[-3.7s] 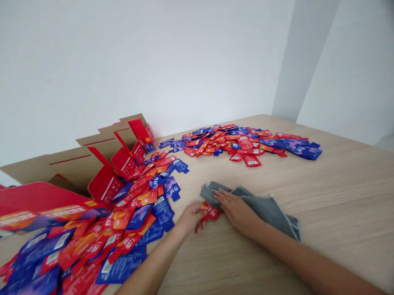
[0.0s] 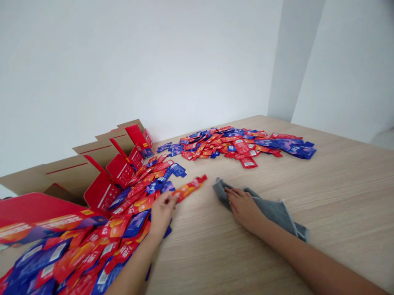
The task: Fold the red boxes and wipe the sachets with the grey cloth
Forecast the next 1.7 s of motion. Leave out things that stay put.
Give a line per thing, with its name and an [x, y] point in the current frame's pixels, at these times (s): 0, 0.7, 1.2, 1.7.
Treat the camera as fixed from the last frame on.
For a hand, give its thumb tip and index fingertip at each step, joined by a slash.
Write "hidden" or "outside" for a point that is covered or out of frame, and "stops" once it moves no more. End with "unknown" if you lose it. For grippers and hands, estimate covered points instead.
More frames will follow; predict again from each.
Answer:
grey cloth: [262, 211] [247, 210] [260, 209] [262, 210]
red sachet: hidden [198, 152] [204, 190] [210, 214]
left hand: [177, 195]/[177, 203] [200, 160]/[201, 158] [199, 202]/[196, 202] [202, 227]/[199, 218]
right hand: [232, 201]/[223, 194] [220, 215]/[208, 209] [232, 192]/[221, 186] [227, 204]/[218, 195]

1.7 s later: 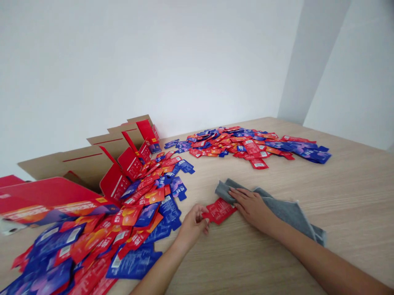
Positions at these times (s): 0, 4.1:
grey cloth: [272, 211] [264, 225]
left hand: [212, 222]/[208, 213] [207, 218]/[204, 207]
right hand: [236, 202]/[227, 192] [278, 237]/[263, 213]

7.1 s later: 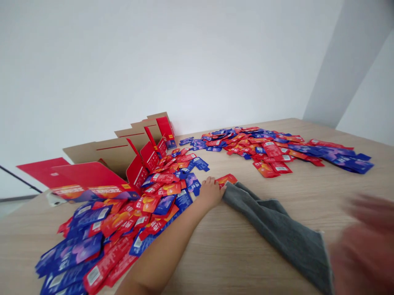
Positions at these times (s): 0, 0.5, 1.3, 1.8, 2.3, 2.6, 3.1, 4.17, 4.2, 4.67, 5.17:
grey cloth: [280, 229] [276, 211] [274, 207] [263, 208] [272, 213] [271, 214] [277, 201] [264, 211] [265, 211] [258, 217] [257, 214]
red sachet: hidden [219, 192] [239, 205] [236, 197] hidden hidden hidden hidden hidden hidden hidden
red sachet: hidden [265, 169] [265, 169] [265, 169] [265, 169] [263, 165] [232, 190] [220, 190] [213, 184] hidden hidden
left hand: [227, 186]/[219, 184] [213, 204]/[215, 204] [223, 216]/[231, 205] [216, 200]/[220, 202] [248, 178]/[244, 172] [264, 172]/[266, 167] [217, 196]/[226, 191] [216, 197]/[216, 193] [210, 193]/[210, 189] [239, 174]/[236, 170] [269, 172]/[278, 171]

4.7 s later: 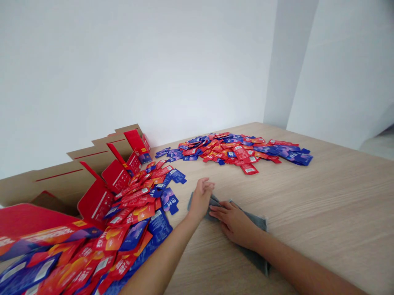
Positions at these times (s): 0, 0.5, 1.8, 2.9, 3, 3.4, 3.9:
grey cloth: [235, 225] [233, 222] [245, 210] [245, 213] [242, 209] stops
red sachet: [249, 169] [242, 167] [218, 201] hidden hidden hidden hidden
left hand: [212, 185]/[210, 180] [240, 176]/[248, 173] [214, 216]/[213, 204] [197, 181]/[198, 179] [194, 176]/[194, 171] [186, 176]/[179, 175] [200, 197]/[194, 188]
right hand: [224, 223]/[209, 213] [222, 221]/[211, 213] [240, 196]/[227, 186] [235, 206]/[224, 196] [235, 207]/[223, 196] [231, 205]/[222, 196] [227, 203]/[223, 194]

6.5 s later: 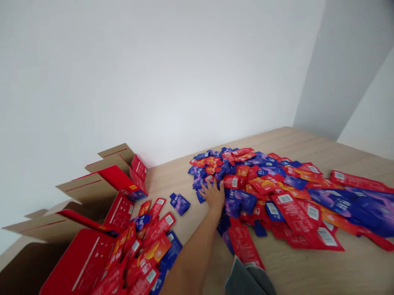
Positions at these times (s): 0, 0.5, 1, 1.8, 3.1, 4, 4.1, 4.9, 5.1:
bunch of blue and red sachets: [212, 187] [235, 234] [254, 262] outside hidden hidden hidden hidden hidden
left hand: [223, 183]/[216, 180] [194, 189]/[188, 185] [272, 241]/[258, 218] outside unknown

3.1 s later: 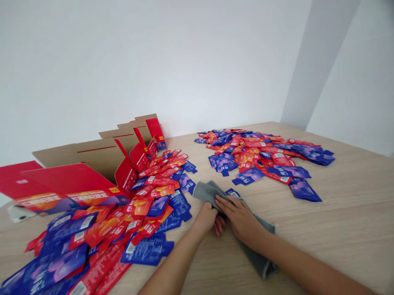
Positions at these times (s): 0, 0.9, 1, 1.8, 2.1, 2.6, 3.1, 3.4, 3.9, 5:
grey cloth: [240, 221] [260, 212] [259, 212] [259, 234] [262, 231] [248, 228] [248, 223] [256, 220] [254, 226] [250, 221]
blue sachet: hidden [220, 192] [196, 174] hidden hidden hidden hidden hidden hidden hidden
blue sachet: [249, 176] [249, 176] [249, 176] [248, 177] [229, 184] [225, 193] [221, 204] [209, 191] hidden hidden
blue sachet: hidden hidden hidden hidden hidden hidden hidden [228, 165] hidden [221, 202]
right hand: [233, 215]/[217, 201] [250, 201]/[236, 191] [249, 203]/[235, 193] [244, 224]/[221, 224] [250, 206]/[237, 206] [237, 211]/[223, 198] [240, 205]/[226, 188] [245, 204]/[232, 193] [232, 210]/[225, 203] [241, 203]/[225, 195]

